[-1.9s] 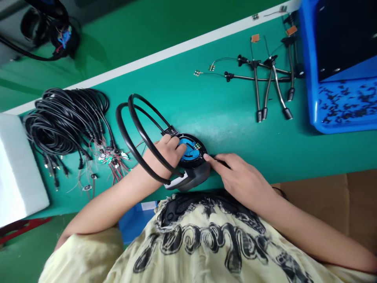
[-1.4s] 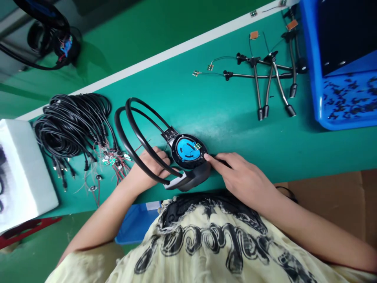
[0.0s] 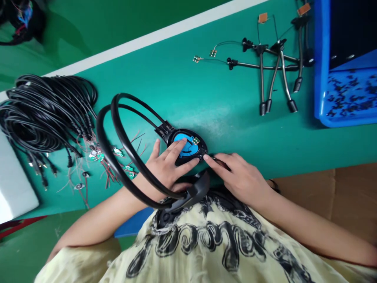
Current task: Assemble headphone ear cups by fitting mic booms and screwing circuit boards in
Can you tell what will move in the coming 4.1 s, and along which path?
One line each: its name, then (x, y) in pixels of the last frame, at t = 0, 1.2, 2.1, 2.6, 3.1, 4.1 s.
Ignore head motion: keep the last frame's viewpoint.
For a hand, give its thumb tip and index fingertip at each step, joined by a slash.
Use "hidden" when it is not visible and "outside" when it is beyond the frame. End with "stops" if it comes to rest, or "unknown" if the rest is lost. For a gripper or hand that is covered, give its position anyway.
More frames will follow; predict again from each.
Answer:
black headphone frame with blue ear cup inserts: (168, 157) (171, 156) (191, 144) (203, 137) (218, 129) (228, 134)
coiled black cable with circuit board: hidden hidden hidden outside hidden (140, 103)
black mic boom: (220, 163) (214, 161) (172, 96) (173, 89) (175, 81) (184, 73)
left hand: (186, 179)/(198, 159) (197, 171)/(206, 151) (61, 177)/(76, 173) outside unknown
right hand: (224, 169)/(206, 158) (223, 170)/(207, 160) (205, 136)/(192, 123) unknown

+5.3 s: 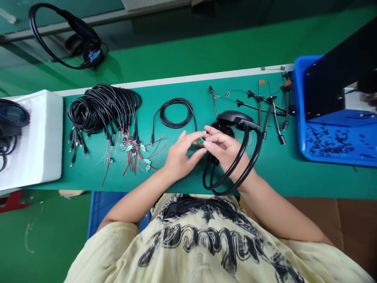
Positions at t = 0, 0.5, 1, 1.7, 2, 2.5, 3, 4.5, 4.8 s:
black headphone frame with blue ear cup inserts: (233, 145) (233, 145) (234, 144) (225, 146) (221, 147) (214, 146) (212, 147) (211, 147) (204, 147)
coiled black cable with circuit board: (176, 114) (176, 113) (177, 112) (179, 110) (180, 111) (180, 110) stops
black mic boom: (214, 102) (212, 101) (214, 100) (215, 97) (207, 99) (203, 101) (203, 100) (205, 99) (205, 97)
left hand: (206, 151)/(206, 134) (204, 150)/(202, 138) (204, 150)/(205, 140) (209, 143)/(208, 129) (215, 145)/(219, 138) (223, 140)/(226, 132) (222, 140)/(222, 135) (224, 140)/(222, 136) (224, 138)/(222, 134)
right hand: (204, 143)/(204, 144) (203, 143)/(203, 145) (205, 146)/(205, 146) (231, 144)/(237, 135) (228, 143)/(226, 131) stops

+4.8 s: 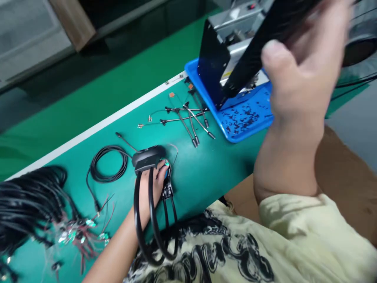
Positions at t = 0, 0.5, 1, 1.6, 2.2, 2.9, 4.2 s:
black electric screwdriver: (271, 39) outside outside outside outside outside (172, 107)
right hand: (273, 55)/outside outside (329, 13)/outside (249, 104)/(253, 97) (274, 61)/(306, 24) outside (141, 154)/(144, 128)

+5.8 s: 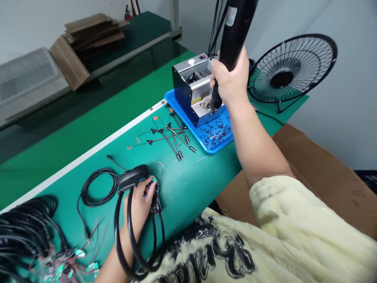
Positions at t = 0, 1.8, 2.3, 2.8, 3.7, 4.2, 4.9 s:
black headphone frame with blue ear cup inserts: (140, 204) (128, 213) (129, 211) (133, 209) (126, 218) (124, 221) (126, 213)
coiled black cable with circuit board: (100, 187) (100, 187) (100, 187) (100, 187) (100, 187) (99, 195) (95, 200)
black mic boom: (117, 163) (114, 171) (114, 172) (112, 172) (106, 179) (100, 186) (102, 180)
left hand: (153, 184)/(151, 179) (156, 185)/(153, 180) (157, 184)/(153, 181) (158, 185)/(153, 180) (146, 197)/(143, 189) (133, 211)/(134, 202) (145, 192)/(147, 184)

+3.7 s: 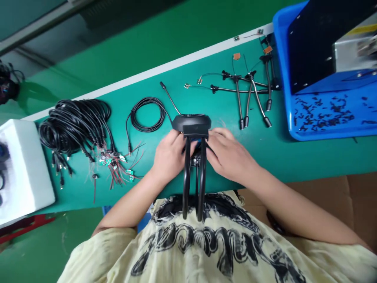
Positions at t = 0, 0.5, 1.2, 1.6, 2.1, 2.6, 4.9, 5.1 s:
black headphone frame with blue ear cup inserts: (193, 149) (190, 150) (193, 144) (189, 135) (189, 136) (196, 141) (63, 15) (63, 15)
coiled black cable with circuit board: (147, 115) (145, 117) (40, 13) stops
black headphone frame with blue ear cup inserts: hidden hidden hidden hidden hidden hidden outside (114, 189)
black mic boom: (170, 97) (167, 101) (168, 98) (163, 89) (164, 89) (169, 93) (49, 46) (49, 46)
left hand: (191, 141)/(190, 133) (172, 148)/(174, 141) (190, 137)/(193, 131) (192, 134)/(194, 111) (192, 136)/(194, 113) (194, 134)/(194, 114) unknown
right hand: (208, 151)/(198, 136) (198, 149)/(189, 139) (201, 139)/(196, 136) (191, 117)/(194, 117) (192, 117)/(197, 118) (202, 125)/(193, 125) unknown

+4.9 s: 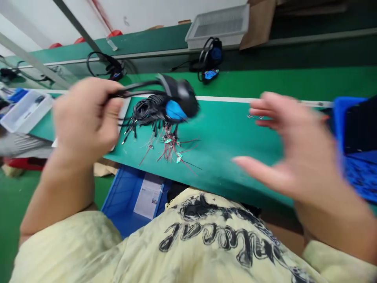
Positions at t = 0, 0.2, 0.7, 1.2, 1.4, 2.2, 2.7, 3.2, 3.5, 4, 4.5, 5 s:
black headphone frame with blue ear cup inserts: (162, 98) (225, 140) (241, 143) (238, 140) (243, 150) (239, 150) (240, 150) (238, 153) (241, 152) (246, 144) stops
black mic boom: (292, 132) (292, 132) (292, 132) (292, 132) (292, 132) (292, 132) (292, 132) (300, 135) (304, 126) (290, 118) (295, 111) (249, 119)
left hand: (118, 105)/(120, 95) (229, 105)/(237, 118) (245, 153)/(254, 144) (239, 150)/(244, 145) (239, 153)/(241, 152) (205, 146)/(203, 150) (244, 159)/(242, 156) (236, 163)/(242, 161) (239, 157)/(241, 155) (273, 127)/(270, 118) (258, 140)/(259, 137) (250, 140)/(252, 138)

